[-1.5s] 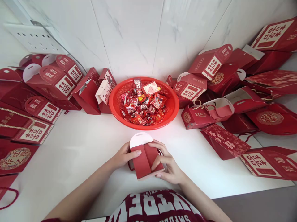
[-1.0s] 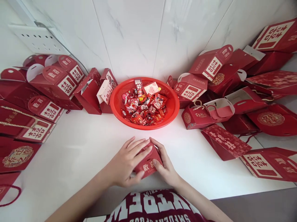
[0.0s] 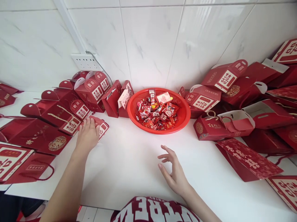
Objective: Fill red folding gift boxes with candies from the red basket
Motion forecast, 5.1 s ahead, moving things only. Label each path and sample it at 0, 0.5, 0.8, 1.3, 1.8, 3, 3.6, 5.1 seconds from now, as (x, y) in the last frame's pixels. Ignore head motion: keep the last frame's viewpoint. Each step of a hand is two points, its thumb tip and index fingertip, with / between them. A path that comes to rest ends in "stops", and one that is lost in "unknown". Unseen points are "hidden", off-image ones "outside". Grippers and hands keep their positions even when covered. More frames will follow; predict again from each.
red gift box with cord handle: (97, 128) (94, 115) (96, 120) (93, 118) (93, 114) (91, 111) (89, 110) (93, 112)
red gift box with rounded flaps: (285, 191) (285, 191) (285, 191) (285, 191) (285, 191) (285, 191) (285, 191) outside
left hand: (98, 126)/(92, 119) (97, 115)/(91, 109) (101, 118)/(94, 113) (103, 118)/(100, 117) (100, 118)/(98, 112) (98, 114)/(98, 110) (101, 115)/(99, 110) (135, 140)/(139, 131)
right hand: (162, 164)/(164, 148) (162, 163)/(161, 148) (162, 163)/(161, 148) (164, 161)/(164, 146) (163, 161)/(162, 147) (163, 161)/(159, 148) (165, 160)/(160, 150) outside

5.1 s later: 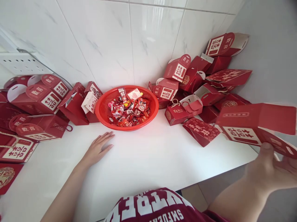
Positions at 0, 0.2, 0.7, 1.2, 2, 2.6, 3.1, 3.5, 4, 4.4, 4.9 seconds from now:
red gift box with rounded flaps: (253, 126) (193, 133) (125, 164) (122, 163) (127, 162) (125, 162) (127, 165) (127, 174) (130, 166) (127, 145) (125, 139)
left hand: (112, 146)/(115, 135) (112, 146)/(115, 135) (111, 159)/(117, 145) (122, 163)/(126, 164) (122, 162)/(115, 173) (122, 161)/(121, 163) (124, 159)/(131, 156) (123, 159)/(131, 157) (138, 179)/(122, 143) (135, 160)/(128, 135) (132, 157)/(124, 133)
right hand: (259, 144)/(276, 140) (214, 145)/(217, 144) (154, 169)/(141, 169) (138, 168)/(132, 163) (142, 153)/(153, 156) (138, 157)/(133, 152) (137, 158)/(131, 150) (141, 194)/(132, 147) (140, 181)/(144, 136) (139, 161)/(138, 133) (141, 103)/(141, 107)

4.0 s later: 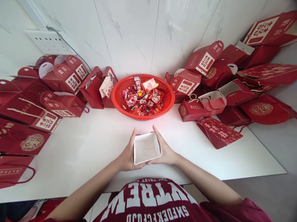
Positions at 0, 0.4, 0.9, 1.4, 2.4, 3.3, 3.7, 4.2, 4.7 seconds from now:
red gift box with rounded flaps: (147, 149) (145, 132) (143, 130) (143, 129) hidden (145, 131) stops
long red candy packet with white label: hidden hidden hidden hidden (147, 101) (147, 97) (147, 98) (144, 103) (144, 130)
left hand: (146, 164)/(134, 128) (145, 146)/(140, 121) (141, 143)/(136, 119) (142, 142)/(137, 119) unknown
right hand: (148, 165)/(156, 125) (148, 147)/(150, 121) (157, 91)/(156, 96) (156, 106)/(151, 102) (149, 100)/(149, 102) (147, 97)/(144, 87) (145, 98)/(142, 90) (142, 103)/(141, 106) (147, 120)/(144, 121)

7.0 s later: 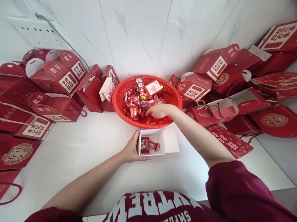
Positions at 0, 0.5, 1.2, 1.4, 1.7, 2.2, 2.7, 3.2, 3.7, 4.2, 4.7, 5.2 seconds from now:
red gift box with rounded flaps: (152, 142) (152, 142) (152, 142) (152, 143) (152, 142) (152, 142) (149, 148) (147, 153) (148, 154) (148, 154) (149, 152) (150, 152)
small red and gold candy: hidden hidden (148, 121) (148, 118) (149, 109) (148, 143) (148, 143) (148, 143) (148, 143) hidden hidden hidden
left hand: (150, 160)/(146, 128) (151, 160)/(146, 128) (150, 160)/(146, 128) (150, 160)/(146, 129) (150, 160)/(146, 129) (150, 159)/(146, 129) (144, 171)/(141, 128) (129, 170)/(130, 131) (126, 158)/(140, 146) (130, 158)/(143, 148) (140, 164)/(146, 150) (140, 156)/(148, 147)
right hand: (154, 116)/(144, 118) (152, 112)/(144, 112) (150, 125)/(143, 120) (150, 122)/(140, 115) (147, 105)/(146, 110) (177, 114)/(167, 123) (174, 138)/(172, 136) (163, 176)/(161, 137) (165, 158)/(176, 136) (167, 160)/(166, 150) (152, 174)/(152, 156) (157, 157)/(162, 135)

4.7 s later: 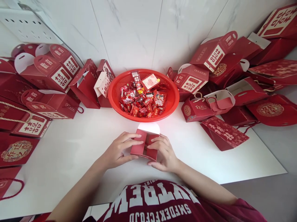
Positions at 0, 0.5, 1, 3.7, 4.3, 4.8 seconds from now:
red gift box with rounded flaps: (145, 145) (148, 147) (137, 165) (34, 100) (28, 102) (32, 100)
left hand: (137, 156)/(143, 143) (137, 149)/(145, 141) (147, 167)/(142, 143) (42, 93)/(26, 85) (38, 100)/(15, 92) (40, 100)/(24, 89)
right hand: (148, 166)/(148, 149) (153, 149)/(158, 129) (144, 168)/(140, 148) (151, 156)/(146, 143) stops

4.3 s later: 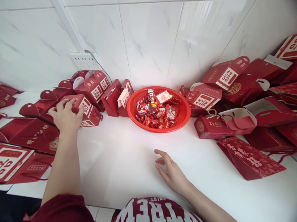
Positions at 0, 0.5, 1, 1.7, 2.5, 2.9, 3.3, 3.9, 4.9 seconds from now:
red gift box with rounded flaps: (78, 107) (81, 106) (81, 105) (78, 103) (81, 99) stops
red floral patterned gift box: (249, 159) (249, 159) (249, 159) (249, 159) (250, 150) (237, 157) (173, 181) (161, 179) (160, 155)
left hand: (83, 106)/(72, 99) (84, 106)/(77, 98) (91, 111)/(72, 97) (94, 112)/(71, 113) (144, 149)/(150, 140) (146, 147)/(151, 137) (148, 148)/(150, 136) (155, 194)/(150, 150) (160, 151)/(161, 145)
right hand: (160, 166)/(156, 152) (159, 167)/(156, 153) (160, 167)/(156, 153) (160, 166)/(156, 152) (228, 144)/(244, 136) (237, 166)/(232, 156) (197, 156)/(192, 151) (174, 179)/(165, 172) (169, 159)/(166, 149)

